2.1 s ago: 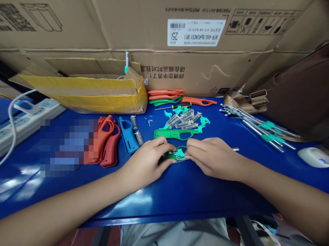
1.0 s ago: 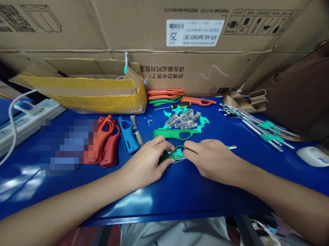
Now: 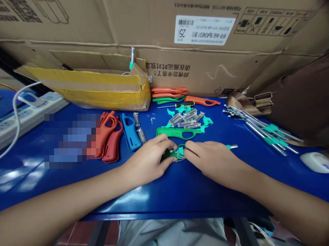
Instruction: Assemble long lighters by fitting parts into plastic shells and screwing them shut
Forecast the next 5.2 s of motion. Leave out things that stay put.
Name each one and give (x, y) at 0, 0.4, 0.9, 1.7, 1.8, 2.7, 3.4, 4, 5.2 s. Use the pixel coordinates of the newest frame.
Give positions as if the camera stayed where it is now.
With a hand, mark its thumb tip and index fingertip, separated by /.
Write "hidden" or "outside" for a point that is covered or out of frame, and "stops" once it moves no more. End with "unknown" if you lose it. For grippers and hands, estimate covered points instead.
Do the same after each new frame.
green lighter shell half with trigger and metal nozzle: (179, 154) (179, 154) (179, 154) (181, 153) (182, 153) (181, 152) (182, 148) stops
left hand: (174, 157)/(177, 151) (174, 157)/(177, 152) (174, 157)/(177, 151) (175, 158)/(182, 150) (175, 159)/(182, 150) (174, 156)/(183, 145) (173, 154)/(181, 146) (173, 154)/(183, 150) (168, 155)/(183, 153)
right hand: (194, 154)/(189, 159) (193, 154)/(190, 159) (194, 154)/(188, 155) (192, 153)/(189, 157) (194, 148)/(190, 153) (188, 155)/(184, 145) (192, 153)/(188, 149) (193, 143)/(194, 142) (192, 149)/(186, 150)

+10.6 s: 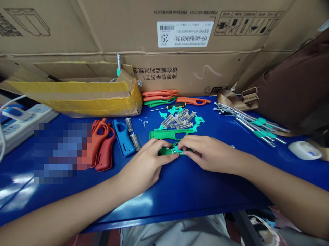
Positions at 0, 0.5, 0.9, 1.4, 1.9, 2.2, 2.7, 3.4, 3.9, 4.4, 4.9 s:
small clear gas tank: (135, 141) (135, 141) (137, 140) (139, 139) (163, 147) (165, 148) (167, 149) (167, 151) stops
left hand: (161, 157)/(181, 155) (164, 158)/(180, 154) (157, 139)/(158, 137) (136, 142)/(137, 133) (165, 152)/(169, 151) (164, 149)/(171, 154) (167, 147)/(171, 156) (167, 148)/(171, 158) (168, 148)/(171, 159) (169, 148)/(172, 158) (168, 149)/(174, 155)

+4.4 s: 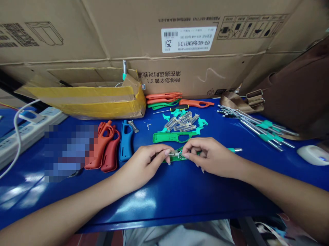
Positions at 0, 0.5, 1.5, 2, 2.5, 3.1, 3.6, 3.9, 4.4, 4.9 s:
left hand: (172, 150)/(176, 161) (172, 151)/(177, 158) (172, 153)/(177, 162) (172, 154)/(177, 160) (171, 151)/(176, 159) (173, 151)/(176, 160) (173, 153)/(180, 153) (172, 151)/(178, 150) (175, 153)/(179, 159) (167, 150)/(173, 152)
right hand: (185, 154)/(184, 158) (184, 154)/(183, 157) (184, 156)/(184, 159) (183, 156)/(184, 160) (183, 154)/(183, 156) (182, 152)/(181, 155) (182, 153)/(182, 155) (182, 151)/(182, 154) (182, 153)/(182, 155) (184, 162)/(175, 148)

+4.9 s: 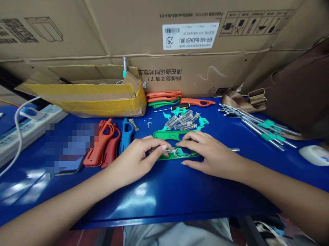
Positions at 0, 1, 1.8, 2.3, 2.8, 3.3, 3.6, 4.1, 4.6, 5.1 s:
small clear gas tank: (168, 150) (164, 155) (164, 154) (168, 155) (167, 153) (168, 154) (168, 155) (168, 158) (166, 155) (167, 155)
left hand: (167, 148)/(173, 150) (168, 158)/(170, 155) (168, 158)/(171, 154) (170, 160)/(175, 154) (167, 161)/(180, 158) (166, 163)/(184, 160) (166, 163)/(184, 160) (172, 162)/(177, 156) (170, 158)/(171, 156) (168, 158)/(169, 156)
right hand: (184, 161)/(176, 147) (185, 158)/(178, 149) (185, 160)/(178, 149) (189, 155)/(179, 149) (191, 156)/(180, 150) (192, 156)/(182, 152) (191, 157)/(181, 152) (190, 156)/(182, 152) (188, 171)/(172, 156) (187, 163)/(173, 153)

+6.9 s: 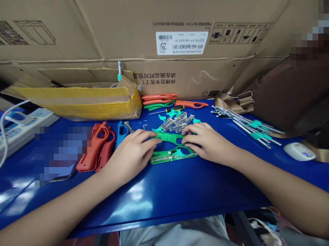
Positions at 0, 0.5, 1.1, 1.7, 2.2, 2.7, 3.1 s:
empty green lighter shell half: (171, 138) (173, 141) (174, 153) (172, 155) (172, 155) (172, 155) (172, 152)
left hand: (156, 146)/(162, 142) (161, 150)/(165, 138) (161, 161)/(165, 152) (161, 163)/(165, 155) (162, 163)/(164, 156) (163, 163)/(164, 155) (165, 160)/(164, 151)
right hand: (186, 144)/(184, 145) (189, 135)/(184, 133) (180, 163)/(175, 149) (181, 160)/(175, 150) stops

